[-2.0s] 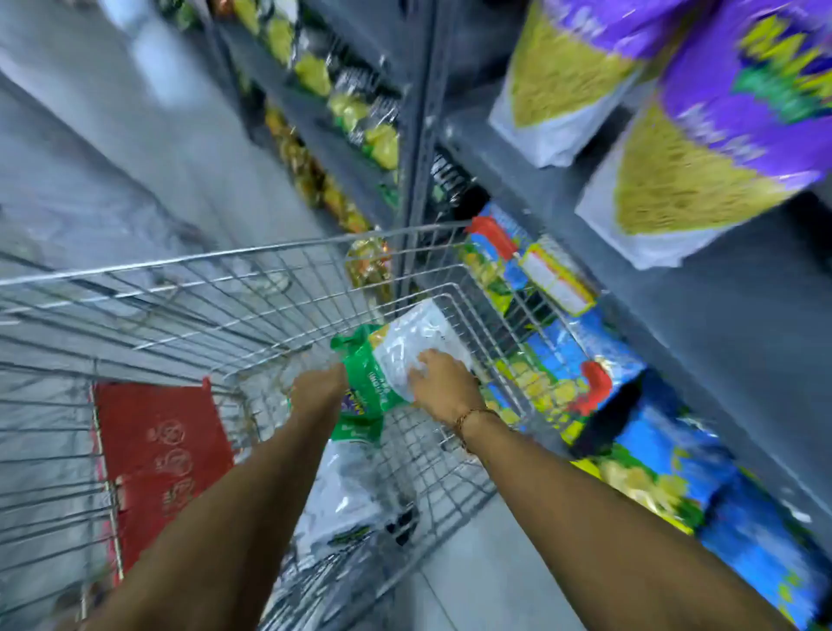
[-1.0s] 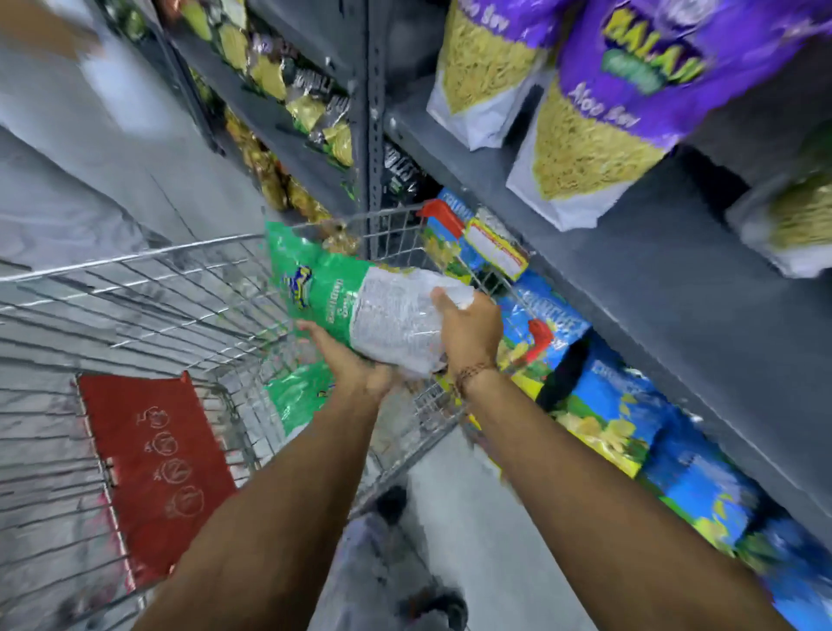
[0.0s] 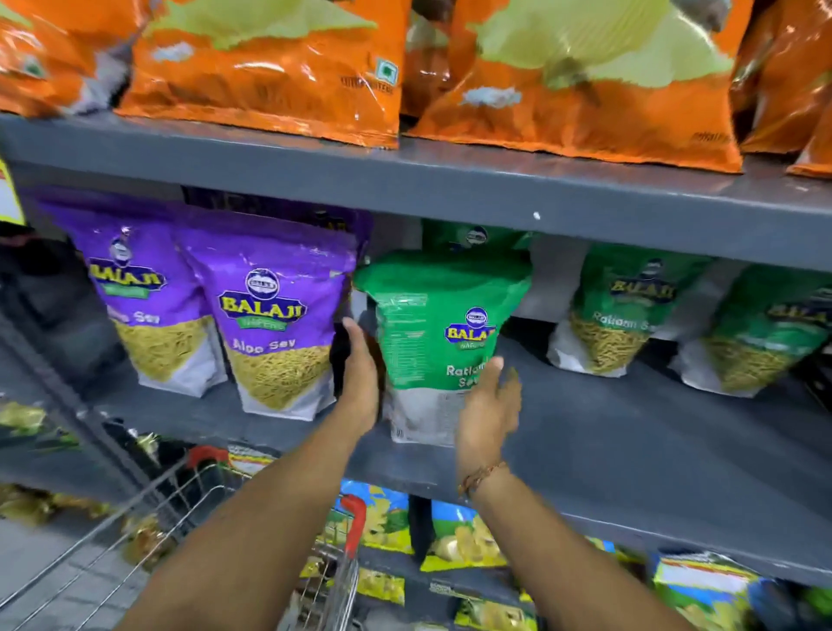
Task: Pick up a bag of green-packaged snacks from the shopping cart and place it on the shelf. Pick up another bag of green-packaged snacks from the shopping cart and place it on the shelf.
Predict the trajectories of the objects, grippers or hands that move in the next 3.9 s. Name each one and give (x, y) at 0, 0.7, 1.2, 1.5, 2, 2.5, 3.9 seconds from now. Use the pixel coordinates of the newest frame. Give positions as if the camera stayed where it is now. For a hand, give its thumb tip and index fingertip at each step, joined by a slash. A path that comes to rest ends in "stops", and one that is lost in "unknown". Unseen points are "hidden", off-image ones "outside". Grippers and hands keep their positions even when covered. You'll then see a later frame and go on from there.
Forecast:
green Balaji Ratlami Sev snack bag: (439, 345) (455, 360) (460, 350) (440, 351) stops
green Balaji Ratlami Sev snack bag: outside outside outside outside outside outside (673, 381)
left hand: (358, 317)/(400, 328) (408, 335)/(428, 344) (407, 370)/(400, 390) (200, 566)/(200, 577) (208, 613)/(237, 619) outside (607, 331)/(628, 355)
right hand: (495, 361)/(492, 363) (515, 381)/(483, 378) (510, 382)/(489, 379) (252, 503)/(249, 532) (226, 572)/(257, 579) (240, 622)/(252, 595) (738, 409)/(711, 414)

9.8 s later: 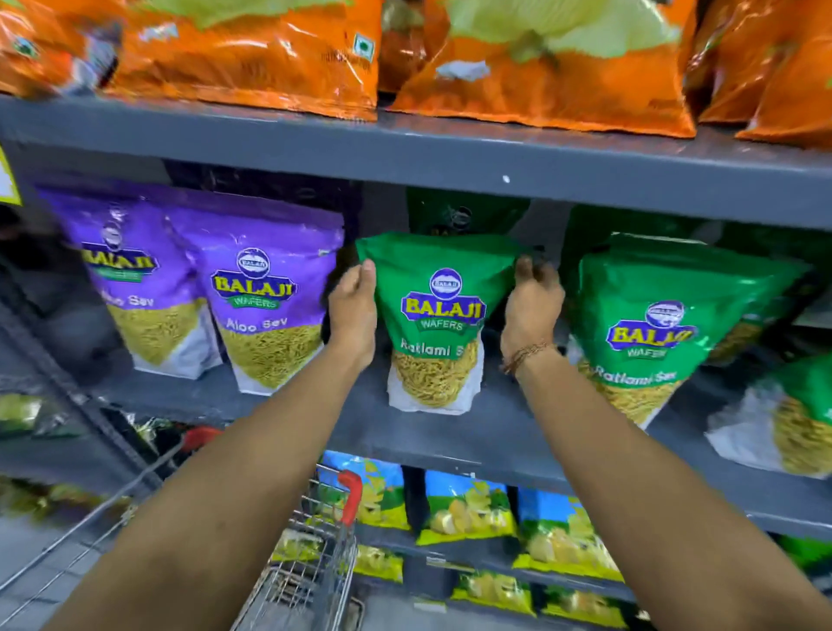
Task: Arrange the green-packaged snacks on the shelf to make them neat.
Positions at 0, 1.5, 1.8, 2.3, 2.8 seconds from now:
green Balaji Ratlami Sev snack bag: (657, 336) (657, 336) (666, 346) (651, 348) (648, 351)
green Balaji Ratlami Sev snack bag: (793, 416) (793, 416) (793, 416) (793, 416) outside
left hand: (372, 266)/(386, 272) (548, 377)/(557, 372) (583, 278)/(602, 283) (626, 371)/(573, 347) outside/(814, 334)
right hand: (515, 267)/(502, 266) (667, 409)/(660, 405) (728, 298)/(734, 293) (707, 364)/(675, 355) outside

